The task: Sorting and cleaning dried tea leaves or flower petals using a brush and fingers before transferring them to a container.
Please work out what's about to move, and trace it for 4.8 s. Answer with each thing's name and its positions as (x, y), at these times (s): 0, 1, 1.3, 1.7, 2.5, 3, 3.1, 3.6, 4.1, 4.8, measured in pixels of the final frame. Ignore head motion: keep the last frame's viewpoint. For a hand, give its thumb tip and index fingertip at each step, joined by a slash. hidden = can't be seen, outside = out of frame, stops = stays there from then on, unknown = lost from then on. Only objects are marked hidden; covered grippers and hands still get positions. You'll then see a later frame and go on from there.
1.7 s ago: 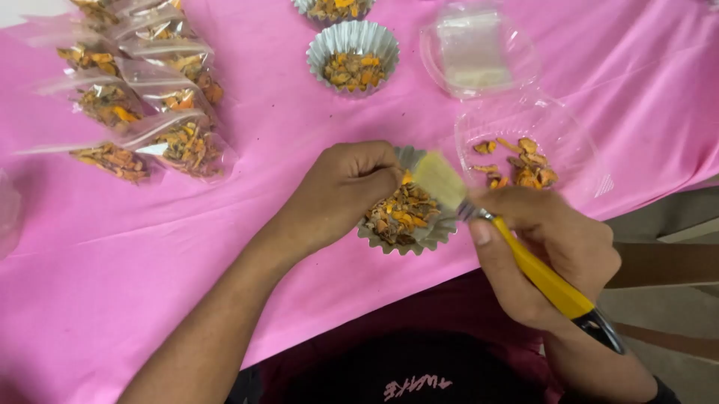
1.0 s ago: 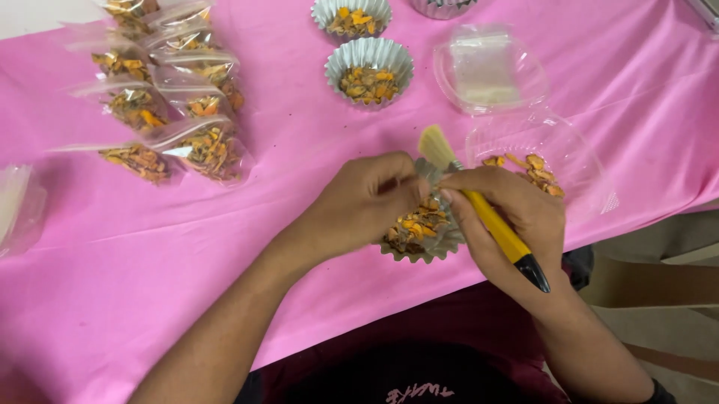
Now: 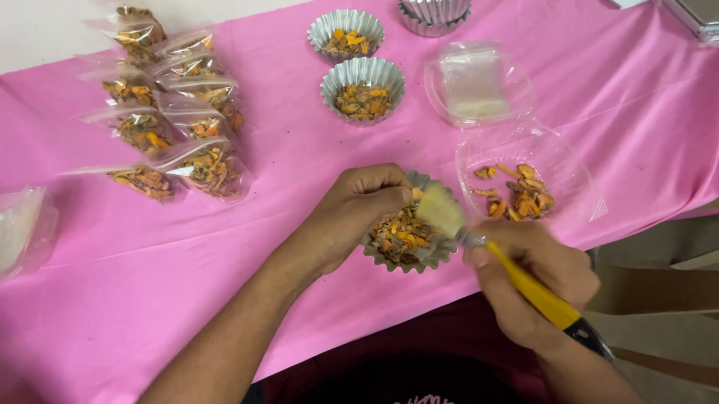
yellow-handled paintbrush: (508, 267) (624, 292) (617, 297) (607, 298) (493, 267) (475, 281) (511, 268) (463, 212) (450, 231) (531, 245)
long dried orange strip: hidden hidden hidden hidden (402, 207) (408, 198) (407, 198) (426, 203) (416, 207) (409, 191)
left hand: (411, 192)/(403, 209) (404, 254)/(407, 255) (407, 251)/(433, 263) (400, 238)/(414, 236) (404, 190)/(395, 197) (406, 186)/(394, 198) (404, 187)/(399, 200) (420, 194)/(423, 209) (420, 188)/(422, 208) (399, 191)/(382, 202)
right hand: (478, 247)/(476, 240) (607, 285)/(614, 258) (598, 294)/(609, 262) (585, 286)/(595, 267) (457, 248)/(451, 232) (437, 259)/(434, 258) (483, 245)/(474, 242) (432, 202)/(434, 205) (427, 220)/(423, 225) (507, 228)/(531, 197)

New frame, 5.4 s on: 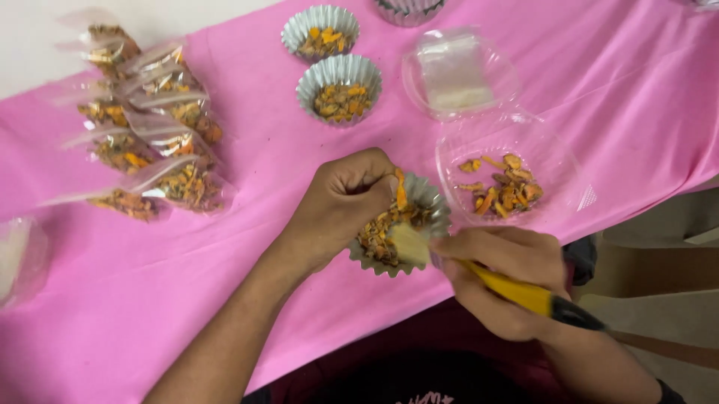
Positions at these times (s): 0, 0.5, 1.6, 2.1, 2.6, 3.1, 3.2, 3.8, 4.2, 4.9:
yellow-handled paintbrush: (490, 281) (656, 283) (459, 253) (471, 212) (432, 220) (491, 286) (508, 265) (644, 271) (616, 279) (472, 249)
long dried orange strip: (400, 189) (496, 161) hidden hidden hidden hidden hidden hidden hidden hidden
small dried orange piece: hidden hidden (385, 189) (409, 204) (396, 204) (399, 200) (410, 200) hidden hidden hidden
left hand: (392, 186)/(386, 204) (484, 177)/(469, 189) (385, 185)/(384, 210) (398, 199)/(399, 216) (391, 197)/(399, 213) (393, 193)/(382, 222) (398, 190)/(386, 217) (454, 170)/(428, 190) (415, 195)/(413, 223) (382, 183)/(381, 201)
right hand: (463, 247)/(453, 252) (667, 265)/(631, 249) (435, 229)/(433, 211) (439, 200)/(432, 191) (412, 217)/(406, 203) (460, 257)/(450, 244) (476, 252)/(469, 228) (640, 269)/(632, 236) (602, 279)/(605, 241) (447, 235)/(443, 216)

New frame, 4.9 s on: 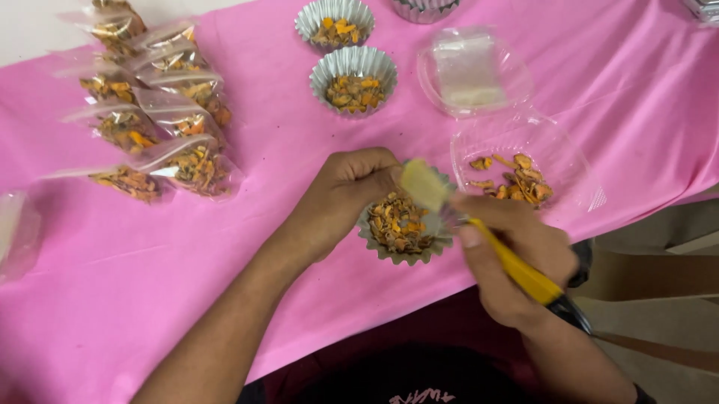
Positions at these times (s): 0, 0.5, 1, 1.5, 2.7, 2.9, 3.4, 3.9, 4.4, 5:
yellow-handled paintbrush: (494, 244) (501, 254) (508, 254) (467, 213) (538, 260) (528, 300) (625, 293) (590, 308) (513, 232) (459, 214)
dried orange-brown piece: hidden (396, 174) (411, 186) (436, 199) (424, 202) (432, 191) hidden hidden hidden hidden
left hand: (403, 175)/(401, 193) (387, 167)/(394, 170) (407, 175)/(400, 198) (427, 196)/(431, 211) (417, 188)/(431, 197) (440, 176)/(425, 201) (423, 187)/(429, 208) (379, 229)/(385, 228) (415, 185)/(422, 201) (410, 185)/(406, 207)
right hand: (470, 229)/(465, 210) (487, 236)/(492, 206) (485, 242)/(485, 223) (439, 206)/(441, 188) (493, 241)/(493, 226) (484, 271)/(483, 255) (604, 274)/(607, 258) (557, 279)/(560, 260) (485, 217)/(485, 195) (417, 201)/(417, 188)

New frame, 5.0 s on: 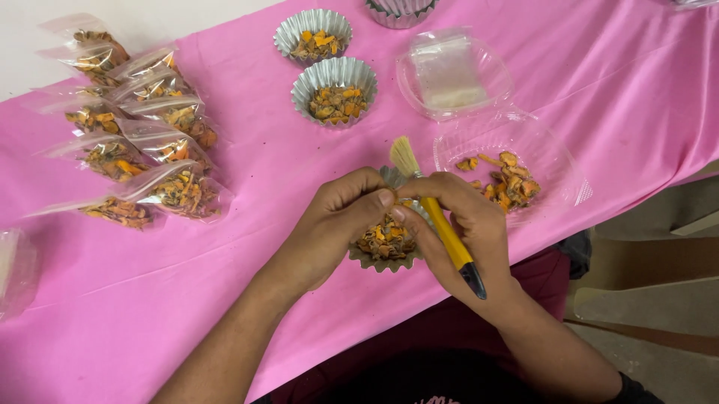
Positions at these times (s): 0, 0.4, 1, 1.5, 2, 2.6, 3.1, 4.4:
yellow-handled paintbrush: (439, 219) (447, 224) (478, 261) (472, 258) (444, 224) (431, 228) (499, 254) (655, 274)
dried orange-brown piece: (394, 203) (396, 197) (387, 202) (394, 206) (401, 210) (395, 215) (391, 211) (489, 165)
left hand: (389, 193)/(387, 215) (393, 197)/(398, 208) (379, 196)/(378, 213) (379, 194)/(369, 215) (393, 210)/(399, 231) (382, 203)/(396, 216) (383, 191)/(377, 216) (460, 182)/(456, 188)
right hand: (397, 209)/(396, 197) (407, 205)/(404, 202) (440, 235)/(430, 220) (461, 238)/(453, 219) (408, 218)/(407, 206) (424, 222)/(410, 225) (467, 242)/(494, 212) (638, 254)/(641, 272)

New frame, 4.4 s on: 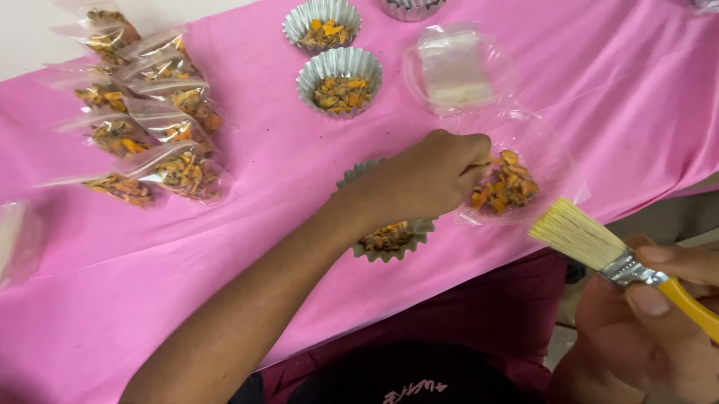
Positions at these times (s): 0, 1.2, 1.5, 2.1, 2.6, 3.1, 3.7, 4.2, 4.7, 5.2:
yellow-handled paintbrush: (652, 278) (550, 237) (437, 197) (466, 218) (456, 261) (597, 297) (562, 276) (441, 262) (469, 267) (480, 259)
left hand: (462, 177)/(458, 182) (376, 196)/(380, 199) (386, 184)/(380, 196) (380, 172)/(385, 172) (389, 176)/(390, 188) (441, 171)/(451, 178) (370, 211)/(361, 220) (379, 175)/(371, 196) (391, 178)/(392, 199) (397, 192)/(400, 210)
right hand: (636, 257)/(637, 276) (517, 222)/(529, 200) (391, 197)/(398, 170) (429, 200)/(437, 161) (426, 237)/(421, 221) (555, 268)/(588, 241) (517, 252)/(531, 223) (412, 233)/(423, 224) (424, 242)/(423, 238) (447, 227)/(439, 220)

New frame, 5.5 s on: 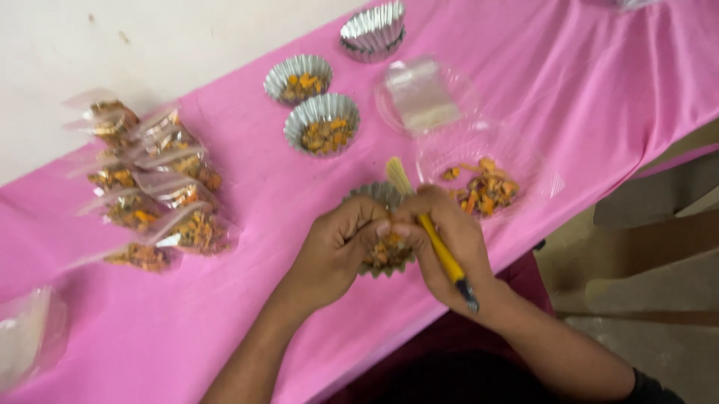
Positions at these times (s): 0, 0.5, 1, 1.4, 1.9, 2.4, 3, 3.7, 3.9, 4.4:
yellow-handled paintbrush: (433, 233) (423, 240) (467, 332) (472, 333) (539, 274) (506, 250) (436, 271) (441, 234) (430, 239) (444, 282)
left hand: (392, 226)/(396, 241) (382, 218)/(380, 237) (399, 219)/(401, 228) (459, 179)/(466, 176) (377, 218)/(372, 235) (373, 221)/(369, 230) (372, 209)/(370, 225) (394, 217)/(407, 227) (391, 209)/(403, 227) (378, 207)/(381, 215)
right hand: (398, 223)/(391, 215) (405, 239)/(398, 228) (443, 306)/(431, 294) (485, 329)/(481, 317) (498, 252)/(494, 238) (472, 236)/(468, 220) (415, 256)/(412, 243) (407, 227)/(404, 226) (401, 234)/(395, 235) (430, 263)/(431, 245)

